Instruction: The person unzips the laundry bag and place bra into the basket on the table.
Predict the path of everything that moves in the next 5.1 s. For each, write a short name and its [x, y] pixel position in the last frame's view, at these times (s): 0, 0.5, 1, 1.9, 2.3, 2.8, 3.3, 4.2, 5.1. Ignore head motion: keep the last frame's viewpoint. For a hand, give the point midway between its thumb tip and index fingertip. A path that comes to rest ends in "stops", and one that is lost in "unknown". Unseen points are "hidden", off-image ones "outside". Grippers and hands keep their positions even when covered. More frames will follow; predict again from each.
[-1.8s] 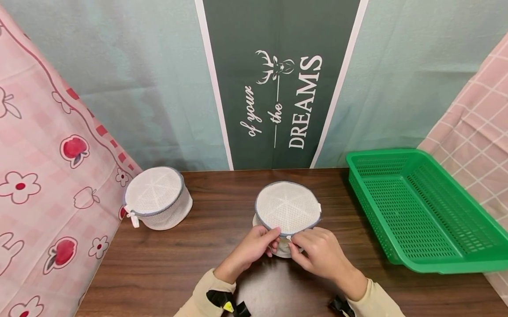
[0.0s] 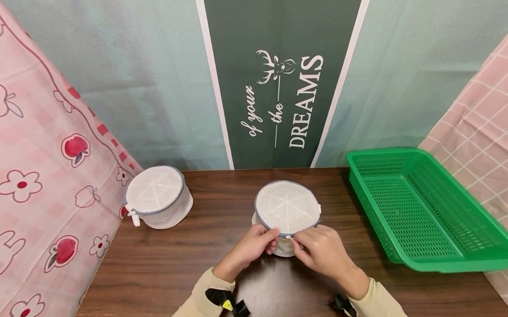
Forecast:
left hand: [283, 241] [283, 242] [283, 242] [281, 242] [281, 243] [280, 245] [281, 247] [283, 242] [260, 218]
right hand: [304, 247] [306, 246] [312, 245] [329, 239] [334, 237] [338, 234] [337, 232] [336, 229] [334, 225]

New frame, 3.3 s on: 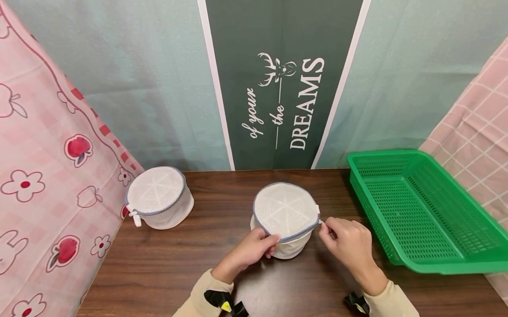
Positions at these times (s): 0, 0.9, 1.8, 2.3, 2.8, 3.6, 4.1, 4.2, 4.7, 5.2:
left hand: [282, 248] [284, 243] [261, 219] [258, 214] [262, 218] stops
right hand: [338, 233] [336, 230] [335, 225] [310, 228] [289, 237] [289, 238] [289, 238] [290, 238] [292, 234] [294, 231]

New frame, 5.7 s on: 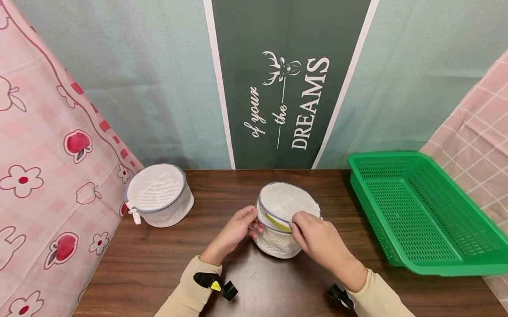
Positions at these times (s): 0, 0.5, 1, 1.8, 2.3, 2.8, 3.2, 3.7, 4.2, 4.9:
white mesh laundry bag: [285, 219] [283, 219] [284, 221] [279, 223] [275, 224] stops
left hand: [264, 217] [263, 217] [261, 217] [252, 217] [247, 217] [250, 217] [252, 218] stops
right hand: [299, 227] [311, 219] [326, 209] [347, 210] [355, 218] [352, 235] [353, 249] [351, 256] [354, 260] [345, 240]

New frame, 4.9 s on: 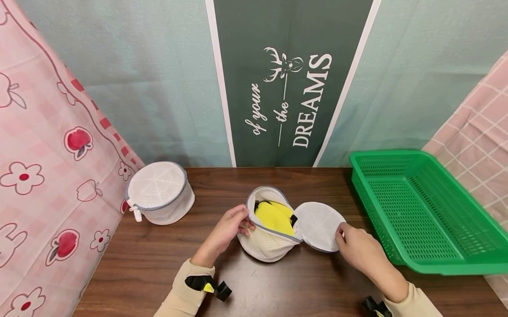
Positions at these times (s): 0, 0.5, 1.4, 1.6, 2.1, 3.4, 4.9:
right hand: [346, 239] [330, 226] [301, 218] [298, 217] [295, 218] [290, 222] [290, 223]

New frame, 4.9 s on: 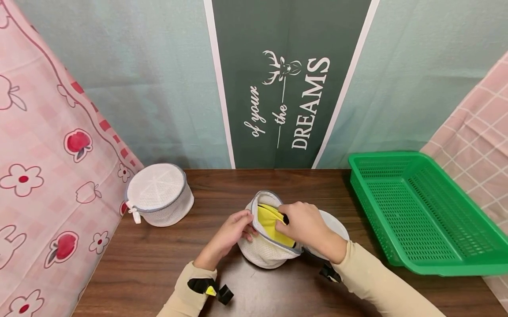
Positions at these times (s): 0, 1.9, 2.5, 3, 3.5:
yellow bra with black straps: [275, 224] [292, 211] [307, 200] [324, 188] [349, 177]
right hand: [289, 225] [316, 204] [331, 194] [351, 183] [379, 169]

